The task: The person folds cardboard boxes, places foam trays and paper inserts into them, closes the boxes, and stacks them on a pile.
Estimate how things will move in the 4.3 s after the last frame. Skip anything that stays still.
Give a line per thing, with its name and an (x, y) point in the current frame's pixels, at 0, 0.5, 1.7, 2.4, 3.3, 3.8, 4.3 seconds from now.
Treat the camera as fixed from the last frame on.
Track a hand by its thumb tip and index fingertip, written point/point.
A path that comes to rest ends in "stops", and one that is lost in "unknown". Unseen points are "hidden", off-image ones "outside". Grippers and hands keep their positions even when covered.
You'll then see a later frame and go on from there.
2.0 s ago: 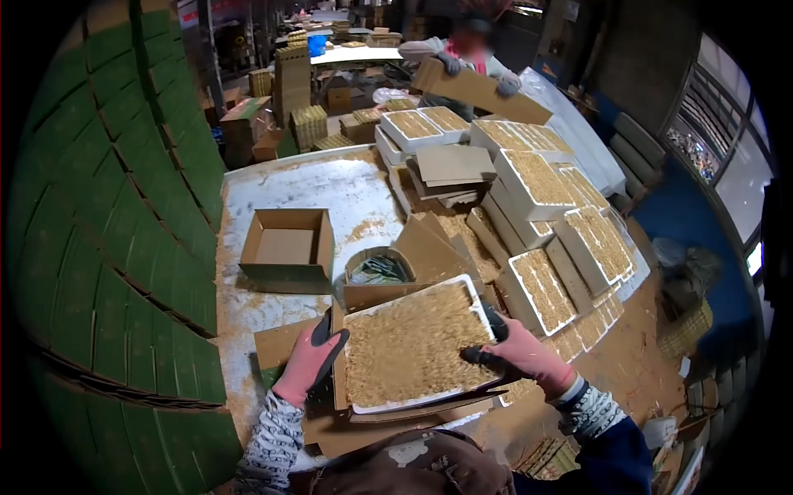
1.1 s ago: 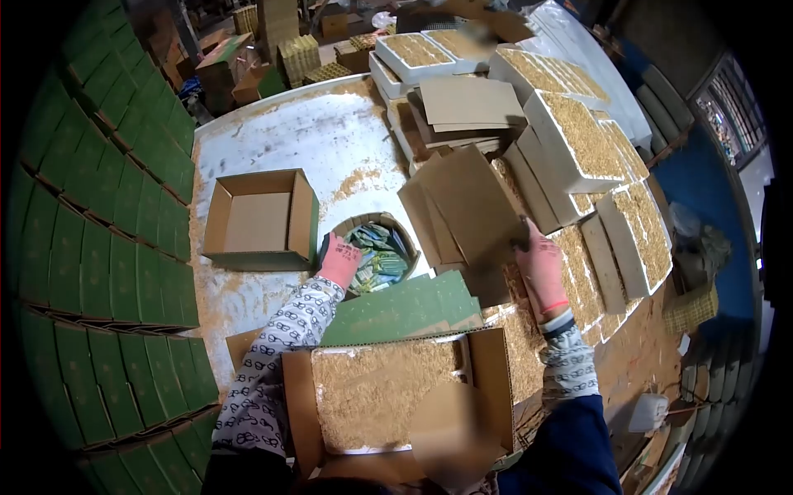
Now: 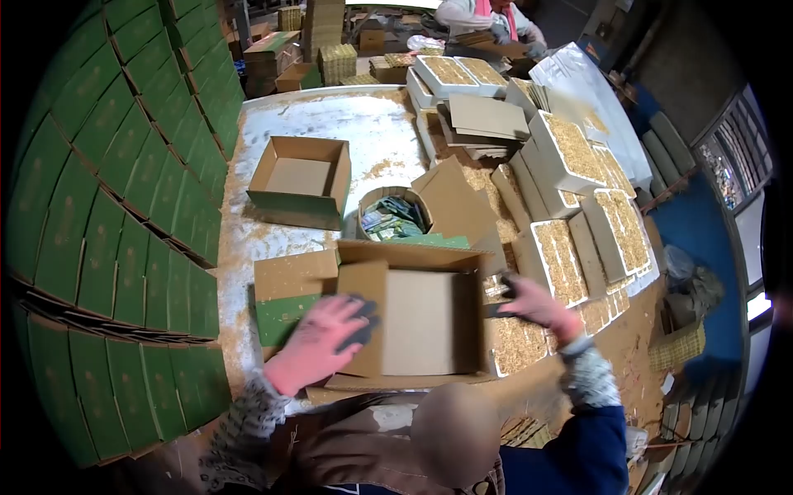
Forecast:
green cardboard box: (415, 319) (397, 201) (298, 168) stops
green cardboard box: (291, 303) (291, 303) (291, 303) (456, 399) (416, 311) (418, 307) (416, 321)
brown cardboard insert sheet: (419, 322) (382, 202) (292, 166) stops
left hand: (353, 348)/(360, 316) (296, 214)/(301, 192) (232, 278)/(231, 265) (374, 479)/(384, 422) (341, 329)/(325, 275) (288, 299)/(285, 260) (336, 334)/(329, 284)
right hand: (493, 311)/(499, 268) (452, 209)/(444, 211) (414, 203)/(434, 183) (543, 272)/(569, 238) (477, 213)/(490, 181) (485, 371)/(500, 337) (567, 284)/(575, 302)

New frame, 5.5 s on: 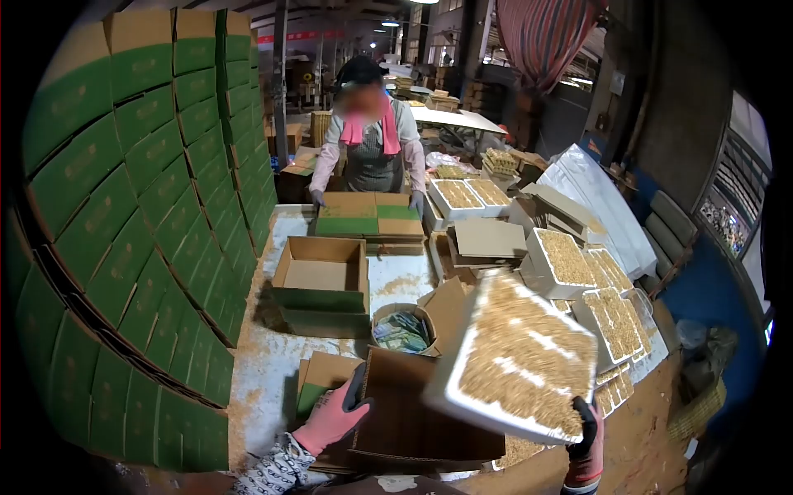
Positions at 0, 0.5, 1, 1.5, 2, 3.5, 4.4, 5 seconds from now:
green cardboard box: (421, 415) (409, 438) (408, 413) (410, 408) (410, 408) (404, 413) (420, 288) (316, 259)
filled white foam tray: (520, 359) (443, 393) (403, 419) (403, 420) (403, 420) hidden hidden hidden
brown cardboard insert sheet: hidden hidden (456, 315) (460, 305) (496, 317) (413, 417) (410, 297) (299, 253)
left hand: (369, 406)/(362, 367) (364, 408)/(356, 378) (337, 406)/(336, 367) (404, 333)/(411, 320) (406, 328)/(410, 324) (363, 438)/(359, 413) (305, 308)/(302, 293) (273, 295)/(277, 288)
right hand: (567, 417)/(566, 400) (499, 407)/(502, 370) (447, 422)/(459, 402) (479, 330)/(490, 314) (519, 342)/(525, 333) (472, 414)/(483, 369) (475, 308)/(463, 306) (365, 273)/(369, 266)

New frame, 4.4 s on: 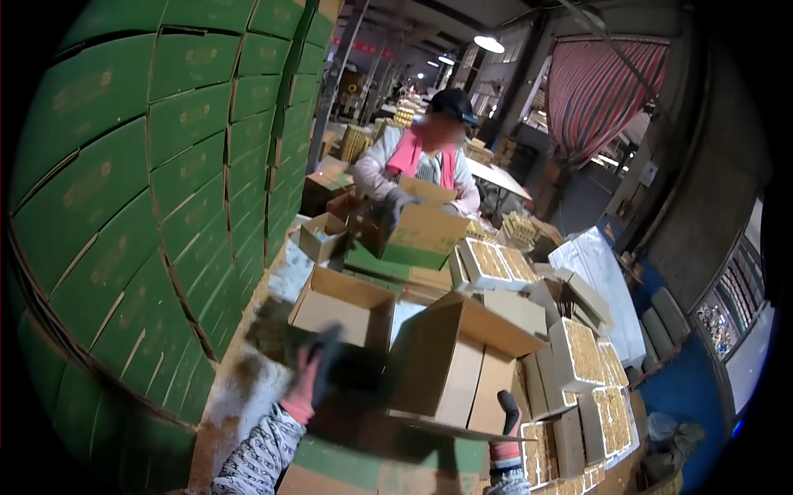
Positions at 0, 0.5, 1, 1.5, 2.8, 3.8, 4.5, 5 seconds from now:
green cardboard box: (461, 369) (351, 308) (356, 311) (346, 316) stops
green cardboard box: (378, 464) (378, 464) (378, 464) hidden outside (410, 488) (399, 472) (423, 474)
brown cardboard insert sheet: (461, 384) (334, 299) (345, 304) (336, 307) stops
left hand: (328, 361)/(325, 342) (286, 330)/(290, 320) (292, 332)/(302, 327) (277, 335)/(294, 332) outside (364, 474)/(335, 425) (364, 452)/(355, 432) (372, 456)/(366, 428)
right hand: (506, 395)/(492, 390) (392, 329)/(395, 321) (393, 350)/(384, 349) (385, 340)/(381, 334) (579, 470)/(562, 458) (457, 479)/(484, 450) (612, 451)/(614, 458) (601, 459)/(602, 447)

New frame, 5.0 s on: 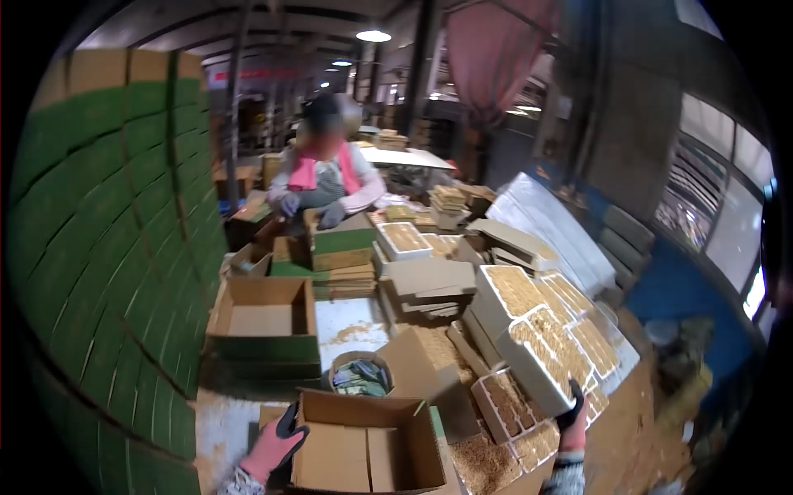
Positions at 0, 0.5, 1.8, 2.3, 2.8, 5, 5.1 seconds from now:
green cardboard box: (369, 445) (382, 483) (367, 465) (370, 464) (376, 459) (265, 295) (265, 295)
green cardboard box: (280, 434) (280, 434) (280, 434) (280, 434) (280, 434) hidden (367, 433)
filled white foam tray: (548, 356) (392, 431) (369, 461) (369, 461) hidden hidden hidden
brown cardboard insert sheet: (454, 398) hidden (480, 380) (360, 466) (376, 462) (259, 292) (259, 292)
left hand: (307, 434)/(298, 411) (305, 435)/(306, 421) (371, 380)/(369, 365) (303, 478)/(299, 445) (329, 472)/(309, 436) unknown
right hand: (569, 391)/(567, 379) (449, 442)/(449, 424) (487, 392)/(506, 375) outside/(379, 480) (419, 449)/(417, 445) unknown

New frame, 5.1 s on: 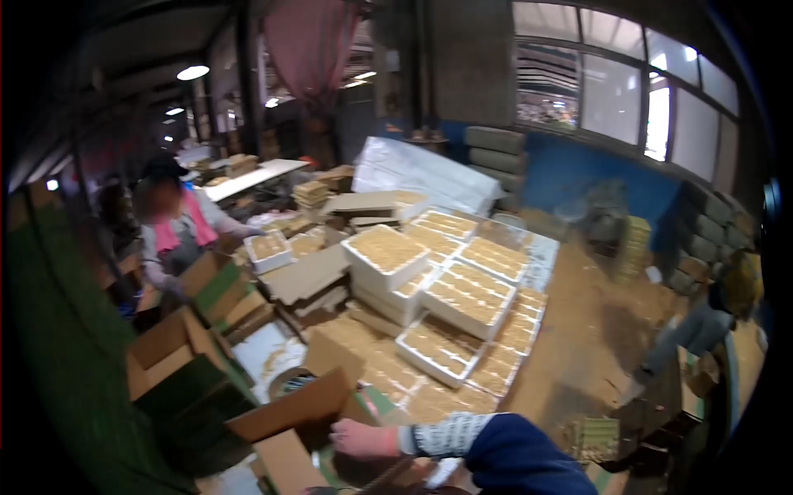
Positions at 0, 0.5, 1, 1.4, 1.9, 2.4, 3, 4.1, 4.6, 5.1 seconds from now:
green cardboard box: (310, 439) (334, 458) (317, 456) (322, 455) (358, 489) (362, 453) (371, 476) (371, 476) (348, 458) (263, 379)
filled white foam tray: (468, 297) (468, 297) (468, 297) (465, 298) (343, 410) (361, 454) (364, 483) (364, 483) hidden hidden
brown cardboard insert sheet: (332, 355) (332, 355) (332, 355) (332, 355) (332, 355) (332, 355) (328, 357) (302, 427) (327, 470) (256, 355)
left hand: outside/(314, 491) (291, 484)/(259, 464) (253, 469)/(243, 460) (254, 464)/(247, 458) (270, 451)/(270, 442) (279, 478)/(265, 455) (299, 390)/(300, 386) (300, 479)/(273, 449) (324, 485)/(308, 460) unknown
right hand: (341, 461)/(326, 451) (340, 428)/(343, 399) (440, 371)/(456, 352) (489, 296)/(501, 295) (402, 422)/(386, 394) (389, 437)/(375, 403) (362, 362)/(358, 344) (368, 445)/(352, 447) (392, 412)/(394, 405) unknown

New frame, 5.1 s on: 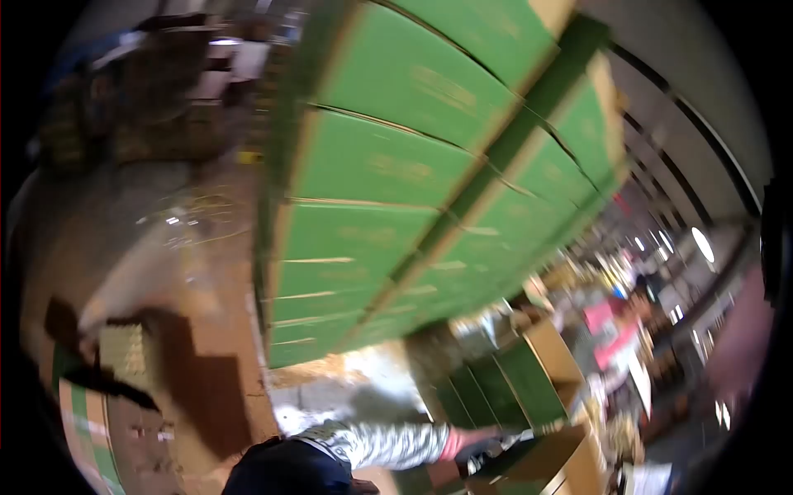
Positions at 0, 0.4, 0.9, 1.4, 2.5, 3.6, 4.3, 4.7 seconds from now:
green cardboard box: (534, 463) (615, 403) (565, 358) stops
green cardboard box: (459, 486) (459, 486) (459, 486) outside outside (441, 472) outside outside
brown cardboard insert sheet: (549, 457) (615, 412) hidden hidden hidden hidden hidden hidden
white plastic strip: (411, 489) (411, 489) (411, 489) outside (420, 486) hidden hidden hidden

